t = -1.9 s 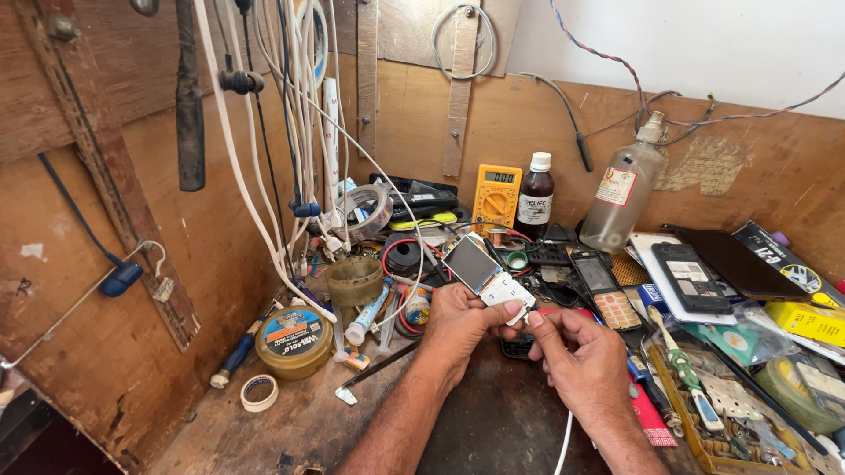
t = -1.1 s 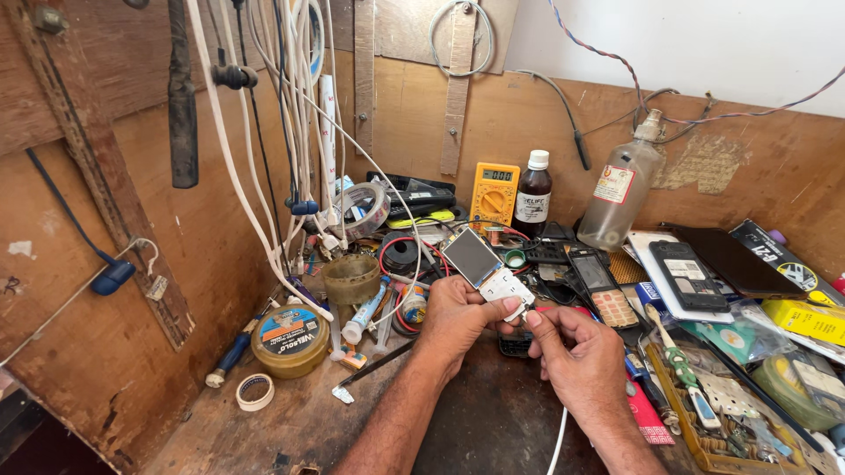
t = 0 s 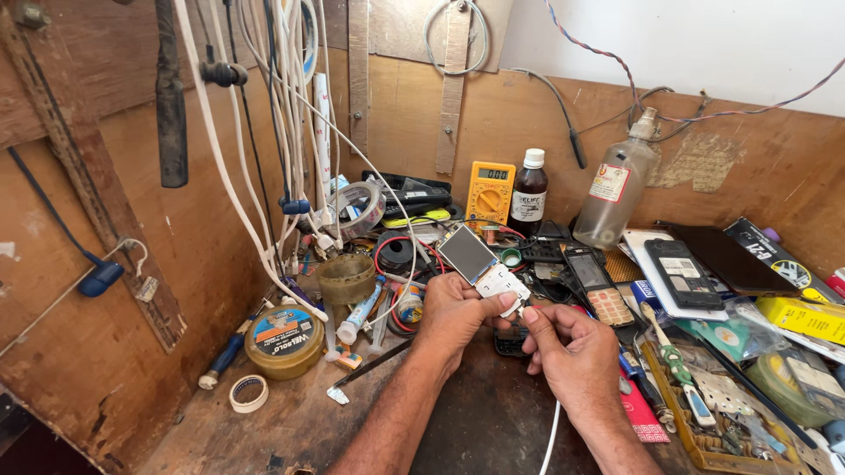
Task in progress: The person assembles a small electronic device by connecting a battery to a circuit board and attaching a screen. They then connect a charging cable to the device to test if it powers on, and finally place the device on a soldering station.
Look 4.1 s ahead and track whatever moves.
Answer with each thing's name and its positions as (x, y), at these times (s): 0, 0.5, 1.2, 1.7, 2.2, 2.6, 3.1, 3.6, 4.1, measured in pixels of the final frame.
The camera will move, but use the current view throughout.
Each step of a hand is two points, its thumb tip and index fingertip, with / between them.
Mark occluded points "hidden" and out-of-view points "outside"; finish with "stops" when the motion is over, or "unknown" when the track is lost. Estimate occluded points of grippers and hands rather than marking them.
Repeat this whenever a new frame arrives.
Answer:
phone circuit board with screen and white keypad: (483, 270) (440, 249) (441, 241) (419, 260) (461, 313) (470, 324) (481, 318) stops
white charging cable: (553, 430) (545, 421) (513, 367) (464, 372) (520, 386) (497, 430) outside outside outside
smartphone with back cover removed: hidden hidden hidden outside outside outside outside outside (34, 268)
left hand: (513, 297)/(510, 289) (481, 280)/(480, 279) (465, 251)/(460, 244) (442, 271)/(439, 274) (474, 330)/(468, 332) (442, 327)/(420, 313) outside (33, 301)/outside (62, 289)/(27, 253)
right hand: (527, 314)/(522, 319) (543, 312)/(535, 322) (520, 280)/(523, 298) (457, 242)/(468, 254) (531, 275)/(528, 280) (475, 304)/(471, 300) (64, 474)/(80, 447) outside/(80, 461) outside

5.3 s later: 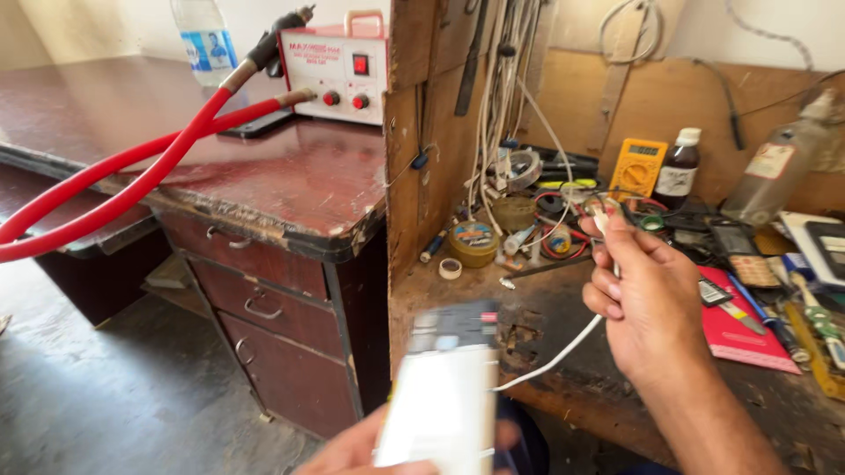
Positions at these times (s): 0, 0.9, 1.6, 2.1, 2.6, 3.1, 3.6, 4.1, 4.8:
white charging cable: (561, 354) (627, 335) (618, 329) (616, 337) (616, 340) (576, 314) (433, 313) (226, 312) (304, 293)
smartphone with back cover removed: (442, 393) (555, 219) (562, 218) (565, 207) (569, 208) (563, 220) (499, 279) (262, 192) (311, 171)
left hand: (433, 461)/(476, 377) (545, 188)/(570, 197) (544, 186)/(576, 196) (558, 179)/(584, 194) (559, 176)/(587, 196) (549, 189)/(588, 208) (503, 298)/(518, 274) (269, 183)/(283, 190) (339, 173)/(291, 167)
right hand: (616, 222)/(592, 230) (623, 255)/(620, 250) (605, 249)/(604, 246) (601, 257)/(603, 255) (599, 258)/(601, 257) (657, 249)/(612, 268) (653, 253)/(614, 270) (642, 248)/(612, 268) (642, 247)/(613, 265)

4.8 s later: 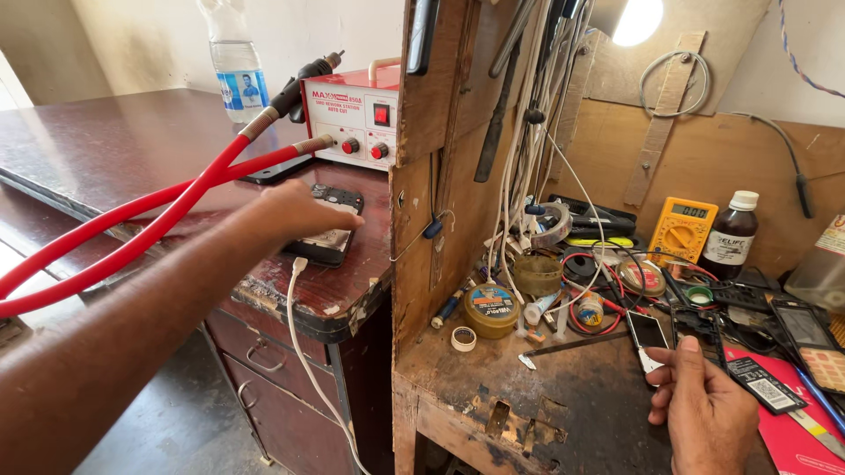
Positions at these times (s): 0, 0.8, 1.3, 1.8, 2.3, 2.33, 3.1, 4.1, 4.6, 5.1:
phone circuit board with screen and white keypad: (650, 343) (650, 343) (650, 343) (650, 343) (677, 357) (677, 357) (658, 336) (658, 348) stops
white charging cable: (301, 354) (313, 341) (313, 341) hidden hidden hidden hidden hidden hidden hidden
smartphone with back cover removed: (323, 224) (341, 232) (341, 232) hidden hidden hidden hidden hidden hidden hidden
left hand: (352, 226)/(307, 215) (370, 461)/(404, 372) (760, 375)/(748, 280) (734, 333)/(751, 310) (668, 318)/(680, 311) (666, 320)/(676, 313) (661, 334)/(647, 317) (649, 338)/(634, 309) (653, 341)/(642, 314) (653, 339)/(631, 306)
right hand: (686, 340)/(651, 354) (687, 347)/(654, 355) (788, 324)/(836, 300) outside (799, 369)/(806, 371) (797, 369)/(805, 372) (780, 369)/(792, 369) (708, 356)/(709, 345) (695, 366)/(687, 350) (704, 357)/(714, 337)

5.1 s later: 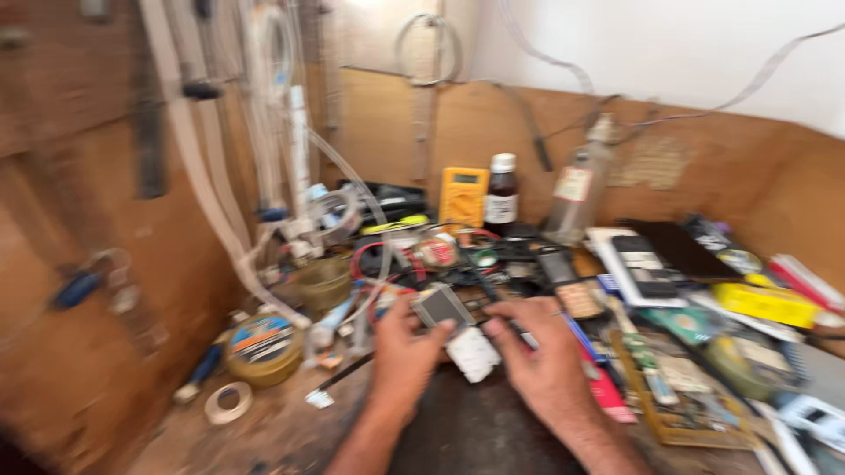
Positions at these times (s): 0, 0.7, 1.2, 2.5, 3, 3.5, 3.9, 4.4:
phone circuit board with screen and white keypad: (457, 332) (488, 323) (515, 357) (492, 343) (492, 344) (489, 348) stops
green and white toothbrush: (642, 346) (642, 346) (642, 346) (642, 346) (642, 346) (642, 346) (649, 348) (676, 333)
left hand: (448, 322)/(427, 291) (461, 315)/(424, 279) (503, 382)/(512, 327) (495, 363)/(485, 322) (491, 362)/(484, 322) (486, 367)/(481, 323) stops
right hand: (487, 333)/(492, 311) (504, 362)/(518, 316) (529, 387)/(527, 342) (634, 350)/(634, 340) (751, 366)/(756, 363) (749, 396)/(753, 395) (666, 390)/(685, 399) (713, 364)/(725, 365)

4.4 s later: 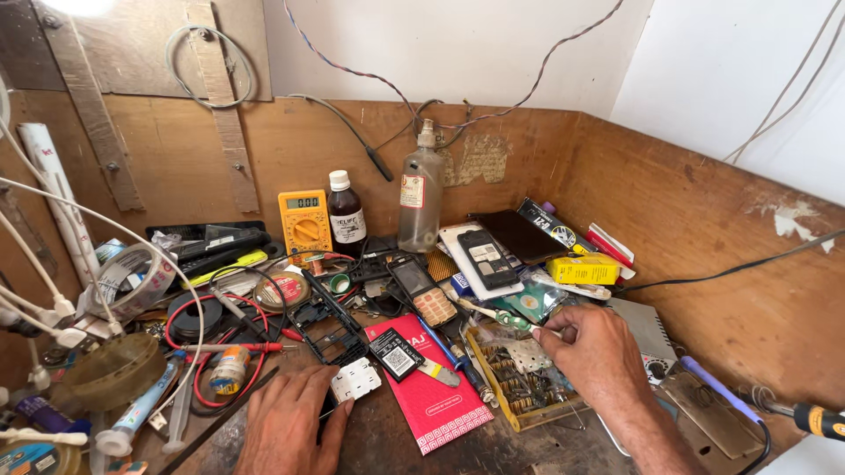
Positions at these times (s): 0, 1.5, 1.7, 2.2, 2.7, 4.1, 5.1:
off-white perforated keypad membrane: (528, 356) (528, 356) (528, 356) (526, 352) (533, 334) (509, 355) (509, 355)
right hand: (541, 336)/(551, 334) (534, 343)/(538, 341) (531, 334)/(536, 330) (536, 366)/(527, 343) (548, 341)/(546, 328) (419, 402)/(424, 393) (420, 402)/(424, 388)

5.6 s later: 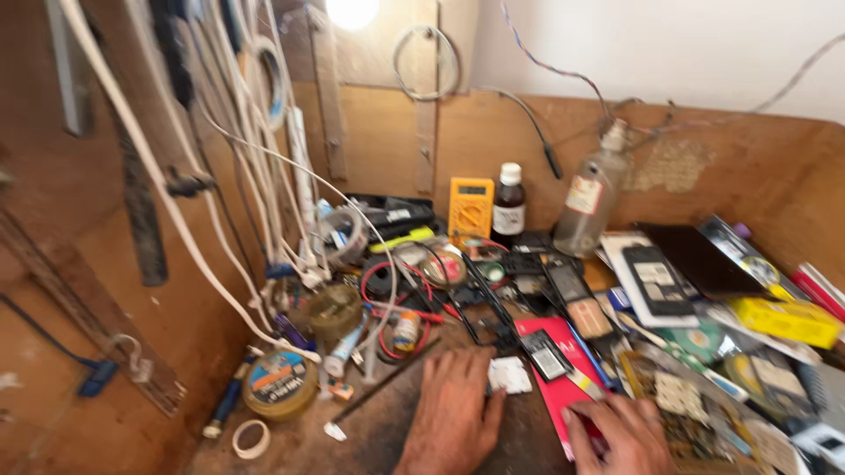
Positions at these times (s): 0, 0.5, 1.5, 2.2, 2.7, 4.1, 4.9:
round amber flux jar: (329, 313) (361, 328) (428, 358) (430, 354) (419, 349) (400, 364) (277, 369)
round jar lid with red label: (442, 267) (442, 267) (442, 267) (441, 266) (457, 233) (403, 356) (277, 355)
left hand: (499, 393)/(488, 351) (378, 314)/(326, 270) (438, 388)/(409, 318) (440, 381)/(406, 312) (429, 377)/(391, 312) (383, 352)/(386, 320) (262, 454)/(244, 412)
right hand: (571, 418)/(580, 410) (564, 413)/(576, 404) (466, 280)/(460, 254) (441, 287)/(421, 249) (449, 258)/(445, 211) (414, 346)/(411, 340) (272, 359)/(310, 340)

